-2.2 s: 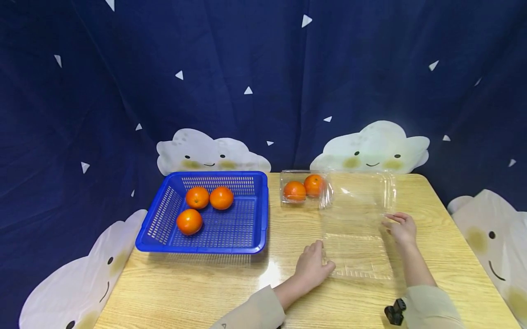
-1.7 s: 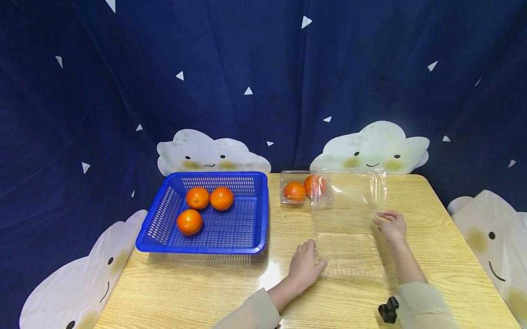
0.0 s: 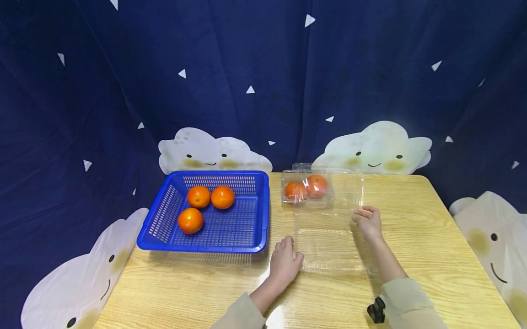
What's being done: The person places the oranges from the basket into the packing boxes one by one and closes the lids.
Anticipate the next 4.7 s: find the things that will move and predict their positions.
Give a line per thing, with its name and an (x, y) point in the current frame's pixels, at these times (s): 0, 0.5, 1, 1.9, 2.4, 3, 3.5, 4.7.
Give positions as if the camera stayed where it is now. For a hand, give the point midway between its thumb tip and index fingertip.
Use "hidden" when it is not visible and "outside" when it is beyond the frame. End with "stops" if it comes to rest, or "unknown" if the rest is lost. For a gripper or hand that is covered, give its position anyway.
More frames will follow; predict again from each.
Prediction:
clear plastic clamshell box: (329, 224) (325, 224) (321, 224) (319, 224) stops
left hand: (299, 248) (293, 247) (289, 247) (287, 246) (287, 246) (287, 246) (287, 247) (294, 240)
right hand: (361, 211) (355, 211) (351, 211) (351, 216) (355, 229) (356, 237) stops

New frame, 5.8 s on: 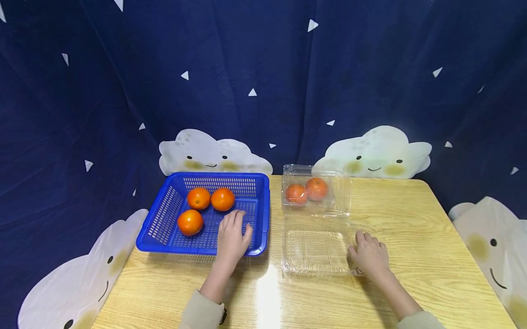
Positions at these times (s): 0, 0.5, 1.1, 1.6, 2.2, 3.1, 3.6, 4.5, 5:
orange: (190, 222) (190, 222) (190, 222) (192, 221) (192, 220) (193, 222) (194, 222) (209, 210) (226, 207)
left hand: (249, 219) (224, 215) (202, 212) (198, 214) (199, 215) (199, 218) (200, 219) (215, 209) (232, 205)

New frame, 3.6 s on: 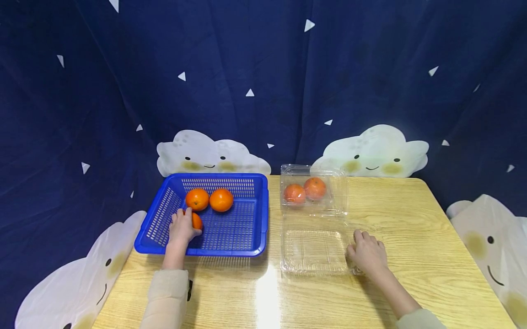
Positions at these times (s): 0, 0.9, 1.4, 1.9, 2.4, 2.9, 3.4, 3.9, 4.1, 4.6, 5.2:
orange: (193, 223) (207, 211) (224, 207) (243, 205) (266, 208) (284, 213) (305, 221) (322, 229) (328, 232) (335, 235) (338, 235)
left hand: (199, 219) (214, 210) (230, 206) (249, 205) (271, 209) (289, 213) (310, 221) (327, 230) (332, 233) (340, 235) (343, 234)

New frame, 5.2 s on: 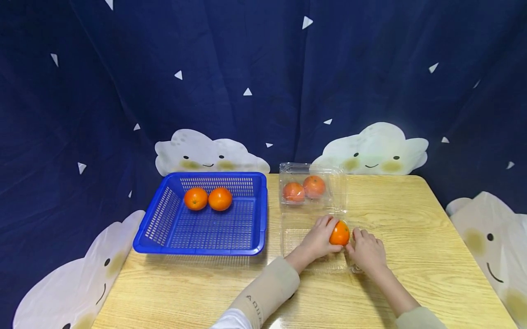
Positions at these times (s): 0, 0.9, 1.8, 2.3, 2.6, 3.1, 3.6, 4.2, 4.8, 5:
left hand: (342, 232) (340, 233) (339, 234) (336, 234) (333, 231) (324, 226) (307, 218) (289, 208) (262, 197) (253, 195)

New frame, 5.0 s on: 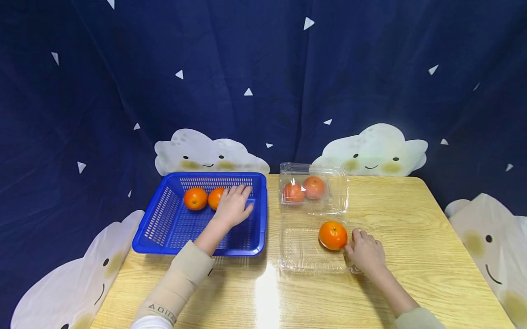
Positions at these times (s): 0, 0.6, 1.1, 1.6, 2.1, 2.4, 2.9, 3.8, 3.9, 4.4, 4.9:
orange: (217, 199) (217, 199) (221, 198) (222, 199) (221, 199) (222, 199) (221, 199) (223, 200) (225, 200) (234, 196) (245, 193)
left hand: (253, 196) (232, 191) (229, 193) (229, 196) (229, 197) (229, 198) (228, 198) (229, 198) (231, 197) (239, 193) (250, 191)

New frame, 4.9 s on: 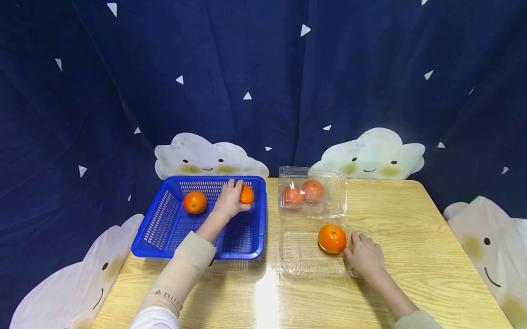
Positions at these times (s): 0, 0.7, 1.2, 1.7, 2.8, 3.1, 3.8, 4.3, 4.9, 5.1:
orange: (245, 196) (263, 195) (281, 209) (295, 224) (313, 250) (315, 254) (319, 258) stops
left hand: (249, 194) (268, 195) (286, 208) (301, 224) (317, 249) (319, 254) (323, 257) stops

